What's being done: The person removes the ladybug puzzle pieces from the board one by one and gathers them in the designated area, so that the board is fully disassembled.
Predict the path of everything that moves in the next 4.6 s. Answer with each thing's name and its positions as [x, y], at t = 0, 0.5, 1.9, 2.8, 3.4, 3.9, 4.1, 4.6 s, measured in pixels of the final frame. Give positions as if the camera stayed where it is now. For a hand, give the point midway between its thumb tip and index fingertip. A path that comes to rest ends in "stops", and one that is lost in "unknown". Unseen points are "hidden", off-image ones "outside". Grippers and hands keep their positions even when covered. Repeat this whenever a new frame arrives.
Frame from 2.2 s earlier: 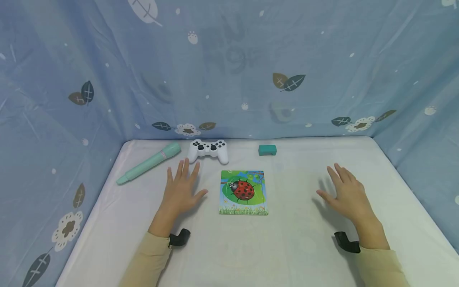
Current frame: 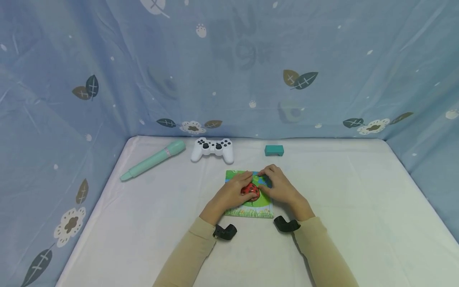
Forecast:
blue and green corner puzzle piece: [261, 180] [260, 180] [261, 180] [261, 180] [272, 176] [318, 178] [331, 178] [338, 178]
right hand: [260, 182] [262, 181] [265, 181] [263, 180] [276, 175] [322, 177] [335, 177] [343, 178]

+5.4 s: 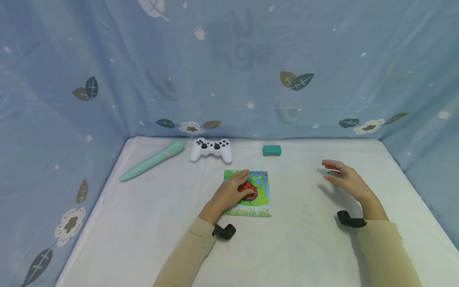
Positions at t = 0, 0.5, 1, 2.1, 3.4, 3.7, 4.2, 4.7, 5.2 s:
blue, green and red edge puzzle piece: hidden [246, 179] [246, 179] [245, 178] [271, 173] [292, 173] [310, 173] stops
left hand: [253, 183] [241, 183] [238, 185] unknown
right hand: [325, 169] [275, 178] [252, 180] [250, 179] [278, 173] [299, 173] [317, 174] [318, 176] [307, 171]

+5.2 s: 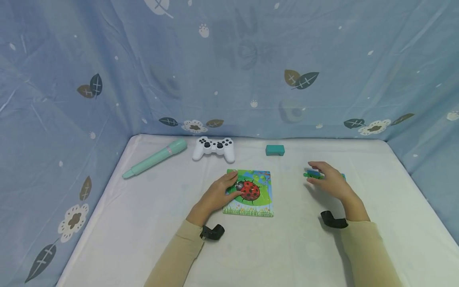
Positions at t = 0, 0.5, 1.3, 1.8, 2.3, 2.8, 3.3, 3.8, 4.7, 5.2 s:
green corner puzzle piece with ladybug antennae: hidden [236, 179] [236, 179] [236, 179] [236, 178] [236, 178] [237, 177] [256, 171] [289, 172] [289, 172]
right hand: [310, 171] [267, 174] [242, 182] [240, 186] [240, 185] [240, 178] [241, 177] [261, 172] [296, 173] [295, 172]

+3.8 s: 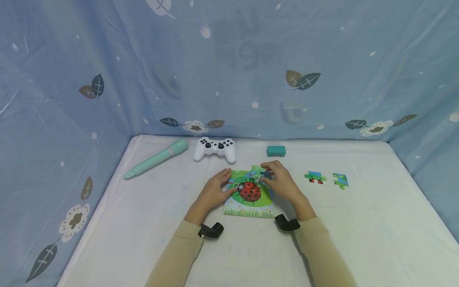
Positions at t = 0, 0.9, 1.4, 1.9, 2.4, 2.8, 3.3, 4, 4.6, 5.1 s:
green corner puzzle piece with ladybug antennae: [257, 172] [290, 173] stops
light green puzzle piece with red tab: [263, 193] [263, 193] [263, 193] [263, 193] [263, 193] [263, 193] [264, 192] [264, 190] [291, 182] [333, 189]
right hand: [262, 173] [297, 174] [296, 173] [281, 182] [267, 193] [267, 194] [268, 194] [268, 191] [298, 183] [341, 191]

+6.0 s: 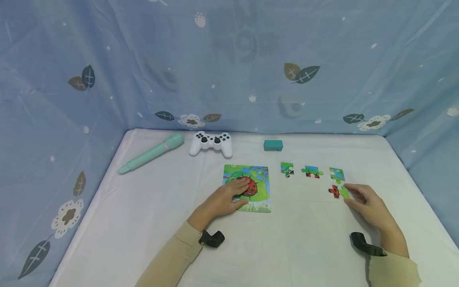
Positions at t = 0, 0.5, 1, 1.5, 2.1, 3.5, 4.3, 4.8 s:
red black-spotted center puzzle piece: hidden hidden [246, 188] [246, 188] [246, 188] [248, 184] [310, 183] [314, 187]
left hand: [250, 195] [249, 195] [244, 191] [240, 191] stops
right hand: [348, 192] [349, 191] [333, 186] [280, 186] [249, 186] [256, 183] [316, 186] [321, 189]

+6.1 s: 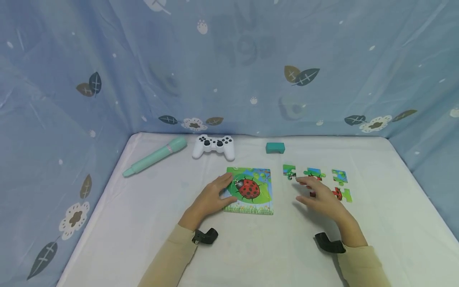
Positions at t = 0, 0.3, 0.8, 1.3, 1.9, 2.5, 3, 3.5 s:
green puzzle piece with ladybug face: [237, 189] [237, 189] [237, 189] [237, 188] [236, 188] [240, 186] [271, 184] [292, 188]
right hand: [298, 190] [272, 189] [241, 189] [241, 191] [240, 189] [244, 186] [276, 184] [297, 189]

